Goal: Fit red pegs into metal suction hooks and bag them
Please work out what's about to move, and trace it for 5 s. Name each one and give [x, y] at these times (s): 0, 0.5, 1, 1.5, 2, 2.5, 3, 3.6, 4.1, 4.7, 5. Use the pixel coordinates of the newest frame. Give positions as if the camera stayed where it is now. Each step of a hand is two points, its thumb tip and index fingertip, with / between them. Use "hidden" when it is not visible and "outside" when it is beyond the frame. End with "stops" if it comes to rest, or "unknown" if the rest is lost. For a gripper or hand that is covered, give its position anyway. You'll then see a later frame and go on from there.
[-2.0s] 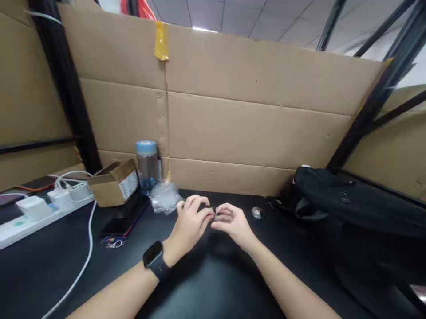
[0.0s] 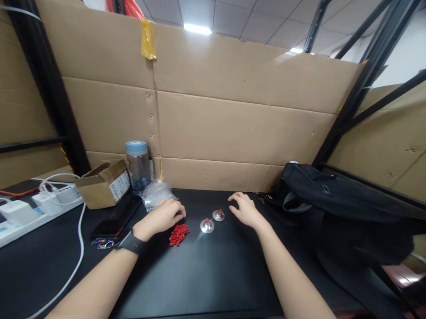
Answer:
round metal hook disc: [207, 226] [207, 226] [207, 226] [207, 226] [208, 227] [202, 209] [202, 202] [205, 208] [206, 211] [206, 208] [210, 204]
metal disc with red peg: [218, 215] [218, 215] [218, 215] [218, 215] [218, 216] [221, 194] [213, 202] [207, 208] [208, 211] [208, 207] [212, 203]
small clear plastic bag: hidden hidden [166, 198] [197, 191] [205, 196] stops
red plastic peg: [206, 222] [206, 222] [206, 222] [206, 222] [204, 215] [202, 209] [200, 202] hidden hidden hidden hidden
left hand: [182, 215]/[184, 219] [183, 213]/[185, 213] [171, 210]/[172, 209] [194, 210]/[202, 202] [211, 225]/[210, 228] [199, 207]/[199, 210] [196, 202]/[197, 204] [199, 207]/[201, 208] [200, 208]/[202, 210] [201, 207]/[202, 208] [201, 204]/[204, 198]
right hand: [232, 208]/[229, 202] [248, 209]/[244, 205] [247, 211]/[243, 204] [233, 208]/[230, 199] [223, 215]/[217, 219] [225, 196]/[224, 197] [216, 202]/[217, 203] [208, 208]/[209, 210] [211, 207]/[211, 206] [209, 212]/[208, 201] [213, 209]/[211, 196]

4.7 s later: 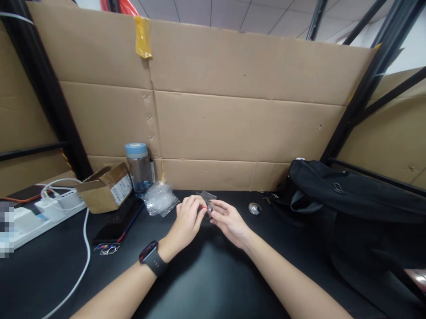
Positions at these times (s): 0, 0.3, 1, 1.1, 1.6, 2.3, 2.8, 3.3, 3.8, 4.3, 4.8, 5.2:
round metal hook disc: [210, 209] [214, 205] [232, 204] [232, 208] [226, 220] [216, 222] [213, 220] [213, 216] [212, 214] stops
metal disc with red peg: [211, 209] [215, 205] [231, 203] [231, 207] [226, 219] [217, 221] [214, 220] hidden hidden hidden hidden hidden
small clear plastic bag: [208, 197] [207, 198] [212, 206] [211, 208] [211, 217] [209, 217] [209, 217] [213, 221] [212, 217] [211, 212] [212, 214] [209, 215]
left hand: [204, 209]/[206, 210] [205, 205]/[207, 199] [207, 221]/[213, 222] [209, 224]/[216, 223] [211, 240]/[221, 234] [209, 243]/[221, 237] [205, 239]/[218, 232] [201, 231]/[212, 235] [205, 219]/[203, 219] [201, 214]/[201, 205] [205, 218]/[207, 215] [200, 215]/[203, 214]
right hand: [213, 214]/[211, 202] [217, 211]/[214, 197] [231, 210]/[228, 200] [231, 214]/[226, 203] [223, 228]/[223, 220] [218, 228]/[220, 217] [219, 222]/[221, 215] [214, 220]/[215, 212] [218, 221]/[218, 220] [219, 215]/[220, 202] [219, 222]/[212, 212] [216, 211]/[211, 211]

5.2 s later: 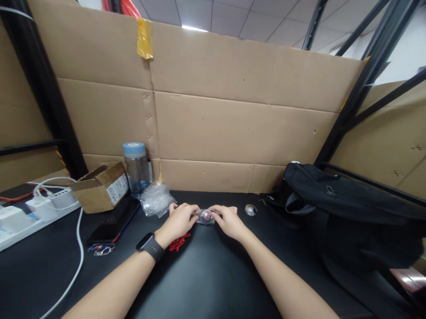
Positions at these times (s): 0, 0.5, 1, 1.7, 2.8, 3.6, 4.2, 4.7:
round metal hook disc: [206, 215] [205, 216] [201, 208] [195, 194] stops
small clear plastic bag: [206, 216] [204, 216] [201, 208] [195, 194] stops
round metal hook disc: hidden hidden hidden hidden [223, 207] [205, 216] [206, 215] [219, 227]
red plastic peg: hidden hidden [183, 228] [191, 206] [202, 212] [203, 216] [204, 217] [221, 225]
left hand: [197, 216]/[200, 215] [189, 210]/[193, 206] [180, 229]/[182, 228] [191, 208]/[191, 209] [202, 212]/[202, 213] [201, 216]/[204, 220] [203, 218]/[205, 219] [184, 227]/[184, 228]
right hand: [212, 212]/[208, 213] [211, 215]/[204, 209] [207, 210]/[202, 205] [228, 205]/[224, 200] [225, 217]/[222, 203] [203, 230]/[211, 220] [208, 219]/[207, 224] [224, 222]/[226, 226]

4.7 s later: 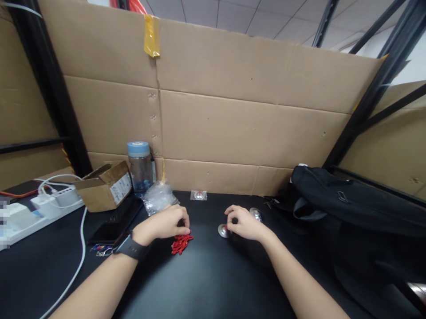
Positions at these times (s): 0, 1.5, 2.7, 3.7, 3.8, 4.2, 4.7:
round metal hook disc: [255, 214] [255, 212] [207, 214] [209, 225] [209, 225] [210, 229] [213, 225]
red plastic peg: hidden [198, 219] [204, 214] [205, 225] [208, 226] [213, 228] hidden
left hand: [188, 229]/[187, 229] [198, 222]/[199, 219] [204, 216]/[207, 218] [200, 214]/[206, 213] [204, 217]/[208, 214] [202, 221]/[207, 218] [203, 223]/[219, 223]
right hand: [228, 225]/[230, 229] [257, 216]/[255, 208] [208, 228]/[212, 217] [214, 226]/[214, 228] [214, 227]/[215, 229] [218, 223]/[218, 225] [231, 231]/[227, 233]

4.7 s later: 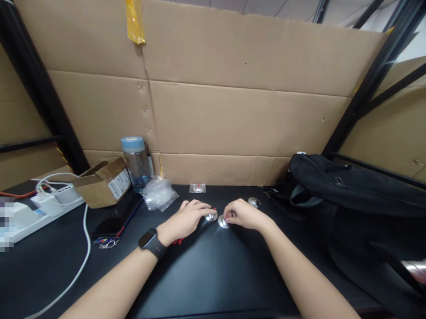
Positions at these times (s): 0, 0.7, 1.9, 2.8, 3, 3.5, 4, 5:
round metal hook disc: [224, 222] [224, 220] [210, 204] [219, 199] [224, 194] [228, 195] [229, 218] [216, 213]
round metal hook disc: [211, 215] [209, 216] [208, 204] [217, 199] [223, 194] [227, 196] [228, 220] hidden
red plastic peg: hidden hidden hidden [212, 200] [218, 194] [223, 200] hidden hidden
small clear plastic bag: hidden hidden hidden [160, 184] [195, 191] [208, 208] [211, 211] [211, 214]
left hand: [202, 214]/[218, 213] [208, 215]/[213, 217] [208, 203]/[207, 200] [169, 194]/[172, 194] [191, 196]/[194, 195] [205, 218]/[213, 216] [202, 223]/[219, 227] [203, 230]/[219, 231]
right hand: [230, 221]/[227, 223] [229, 217]/[228, 220] [212, 203]/[213, 204] [220, 198]/[218, 191] [225, 194]/[224, 185] [226, 201]/[223, 190] [231, 227]/[228, 221] [214, 218]/[218, 209]

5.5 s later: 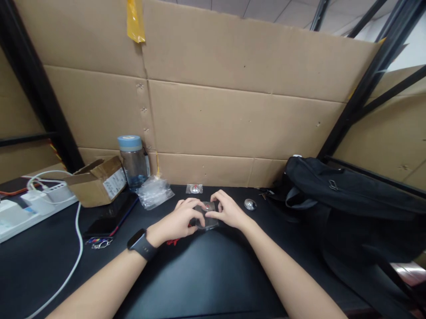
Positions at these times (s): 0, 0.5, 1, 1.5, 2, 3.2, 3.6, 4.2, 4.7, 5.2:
round metal hook disc: [210, 209] [207, 208] [205, 210] [204, 209] [206, 213] [210, 189] stops
small clear plastic bag: [209, 215] [206, 208] [205, 209] [204, 209] [205, 212] [209, 189] stops
round metal hook disc: [250, 205] [250, 205] [250, 205] [250, 205] [250, 205] hidden [249, 204] [240, 195] [219, 204] [212, 204]
red plastic peg: hidden hidden hidden hidden hidden hidden [189, 221] [198, 218] [194, 204] [200, 207]
left hand: [196, 225]/[205, 226] [199, 213]/[197, 213] [198, 210]/[203, 205] [200, 212]/[199, 212] [200, 211]/[203, 202] [189, 221]/[193, 222] [189, 216]/[188, 220] [197, 216]/[197, 216] [200, 201]/[195, 203] [202, 211]/[201, 209]
right hand: [209, 212]/[212, 204] [214, 212]/[215, 213] [215, 208]/[207, 207] [211, 209]/[207, 208] [210, 213]/[208, 205] [241, 204]/[239, 192] [251, 209]/[247, 200] [243, 203]/[240, 191] [224, 213]/[220, 201] [215, 214]/[214, 197]

